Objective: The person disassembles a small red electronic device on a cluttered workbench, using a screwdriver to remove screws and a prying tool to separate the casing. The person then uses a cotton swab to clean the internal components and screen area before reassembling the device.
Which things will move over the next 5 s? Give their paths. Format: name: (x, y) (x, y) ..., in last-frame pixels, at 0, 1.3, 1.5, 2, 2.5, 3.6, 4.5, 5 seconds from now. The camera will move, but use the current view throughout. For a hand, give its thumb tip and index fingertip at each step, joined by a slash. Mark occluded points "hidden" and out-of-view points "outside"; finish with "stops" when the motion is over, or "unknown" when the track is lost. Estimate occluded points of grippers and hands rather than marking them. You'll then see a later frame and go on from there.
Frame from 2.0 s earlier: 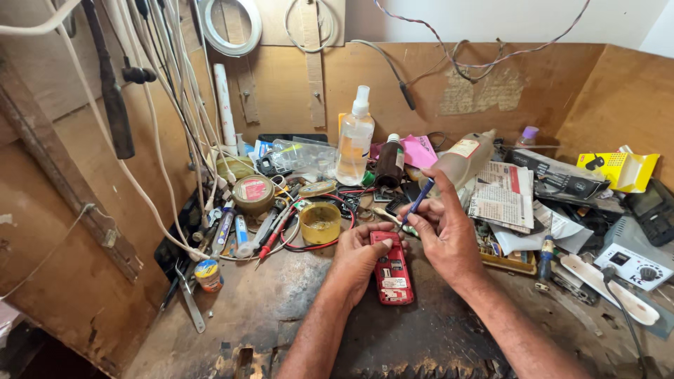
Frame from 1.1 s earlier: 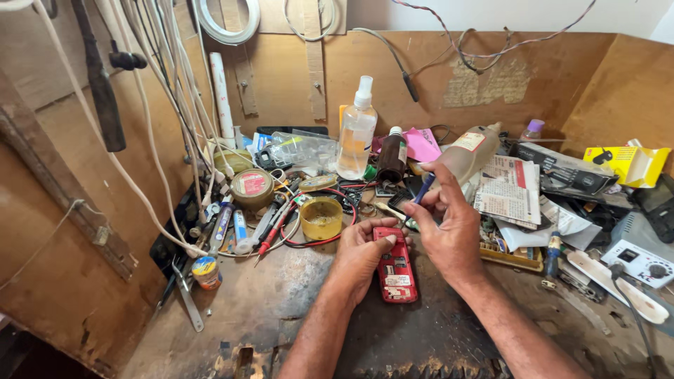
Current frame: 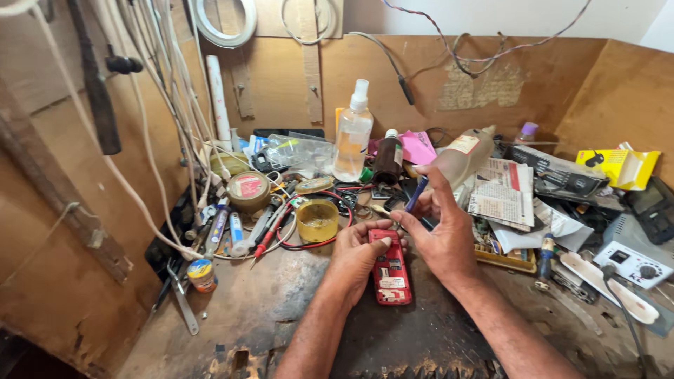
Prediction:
blue screwdriver: (414, 199) (415, 201) (417, 202) (416, 199) (413, 196) (411, 193) (390, 198) (390, 197)
right hand: (398, 214)/(419, 169) (400, 215)/(427, 170) (404, 215)/(427, 170) (398, 211)/(422, 168) (396, 208)/(417, 166) (399, 211)/(427, 158) (378, 211)/(390, 166) (385, 204)/(390, 166)

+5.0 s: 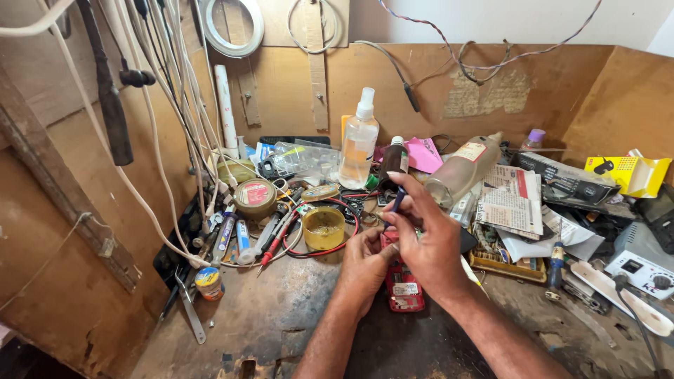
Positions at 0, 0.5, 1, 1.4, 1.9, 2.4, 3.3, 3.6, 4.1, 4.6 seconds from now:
blue screwdriver: (396, 205) (453, 210) (444, 223) (445, 230) (439, 233) (412, 239) (451, 202) (444, 206) (441, 208) (426, 208)
left hand: (400, 244)/(400, 231) (398, 241)/(398, 229) (393, 238)/(395, 223) (392, 235)/(393, 219) (393, 235)/(393, 220) (395, 239)/(394, 219) (398, 242)/(397, 222) stops
right hand: (391, 213)/(396, 175) (444, 211)/(474, 175) (433, 232)/(460, 191) (433, 242)/(461, 201) (427, 245)/(456, 201) (400, 255)/(422, 209) (437, 209)/(473, 170) (432, 213)/(465, 174) (427, 216)/(461, 177) (413, 216)/(440, 174)

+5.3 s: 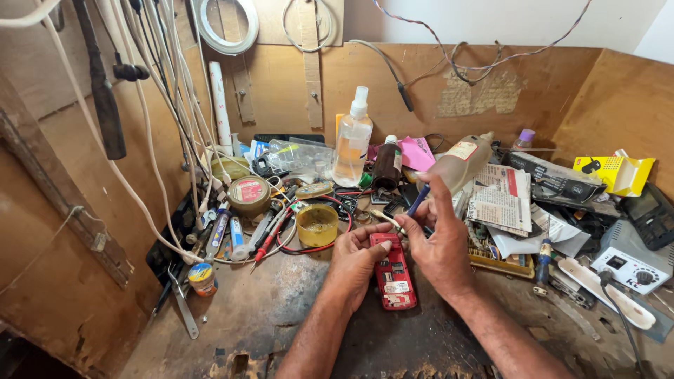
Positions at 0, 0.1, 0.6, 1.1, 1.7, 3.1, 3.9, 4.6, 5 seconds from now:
red mobile phone: (393, 272) (392, 271) (393, 270) (392, 263) (384, 248) (391, 238) (389, 237) stops
blue screwdriver: (415, 205) (415, 206) (414, 208) (452, 190) (407, 250) stops
flat metal prying tool with blue band: hidden hidden hidden hidden hidden (462, 254) (449, 244) (446, 250) (437, 265)
left hand: (389, 245)/(391, 225) (389, 246)/(391, 227) (389, 243)/(391, 225) (386, 234)/(387, 223) (358, 213)/(379, 209) (394, 223)/(385, 213) (389, 222)/(381, 212) (389, 219)/(381, 217) (393, 220)/(369, 201)
right hand: (399, 218)/(423, 175) (402, 218)/(425, 175) (402, 220)/(423, 176) (439, 202)/(474, 162) (424, 252)/(424, 241) (478, 256)/(471, 250) (424, 264)/(442, 229) (437, 253)/(445, 247) (421, 260)/(422, 246)

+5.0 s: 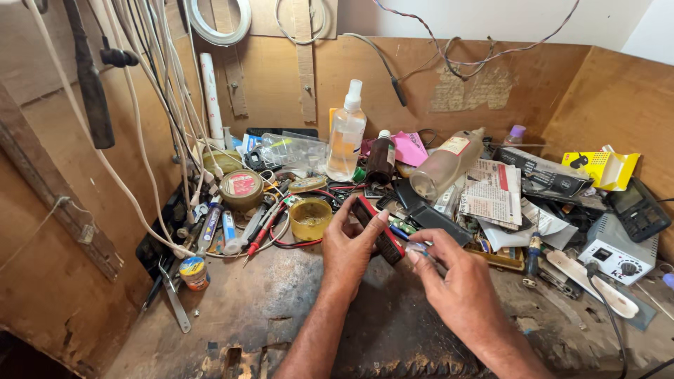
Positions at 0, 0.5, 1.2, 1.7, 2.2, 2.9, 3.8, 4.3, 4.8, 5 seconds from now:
flat metal prying tool with blue band: (430, 258) (423, 257) (419, 255) (416, 249) (413, 244) (426, 258) (408, 227) (415, 231) (411, 226) (407, 223)
left hand: (385, 215)/(361, 196) (388, 215)/(362, 194) (387, 213)/(366, 195) (387, 216)/(368, 194) (393, 229)/(365, 191) (384, 224)/(350, 191) (400, 235)/(358, 189) stops
right hand: (412, 254)/(414, 241) (412, 257)/(417, 246) (410, 256)/(413, 248) (407, 249)/(411, 244) (402, 244)/(403, 247) (409, 257)/(417, 252) (405, 227)/(404, 217) (405, 230)/(405, 217) (402, 229)/(403, 216) (402, 226)/(402, 214)

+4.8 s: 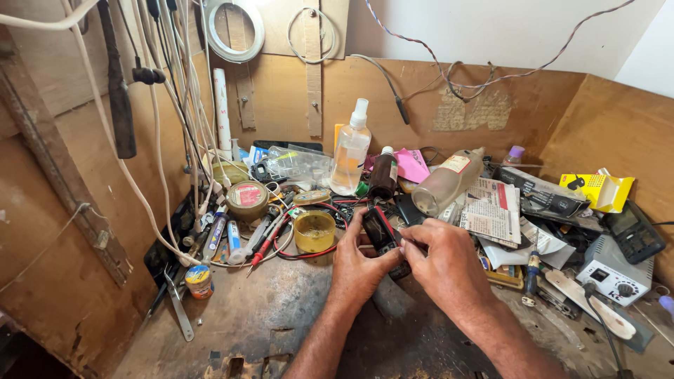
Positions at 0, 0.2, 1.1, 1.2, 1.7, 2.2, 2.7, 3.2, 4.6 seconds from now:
flat metal prying tool with blue band: (412, 242) (408, 240) (406, 246) (408, 246) (409, 234) (406, 225) (405, 223) (399, 219) (436, 260)
left hand: (404, 250)/(370, 206) (403, 249)/(373, 208) (402, 255)/(371, 205) (401, 256)/(370, 205) (402, 256)/(370, 205) (404, 254)/(371, 206) (404, 253)/(376, 210) (404, 253)/(377, 207) (381, 233)/(371, 216)
right hand: (403, 245)/(404, 233) (403, 242)/(403, 231) (398, 234)/(394, 231) (399, 233)/(394, 229) (404, 230)/(403, 225) (401, 223)/(400, 215) (396, 220)/(397, 211) (397, 219)/(393, 217) (411, 249)/(410, 256)

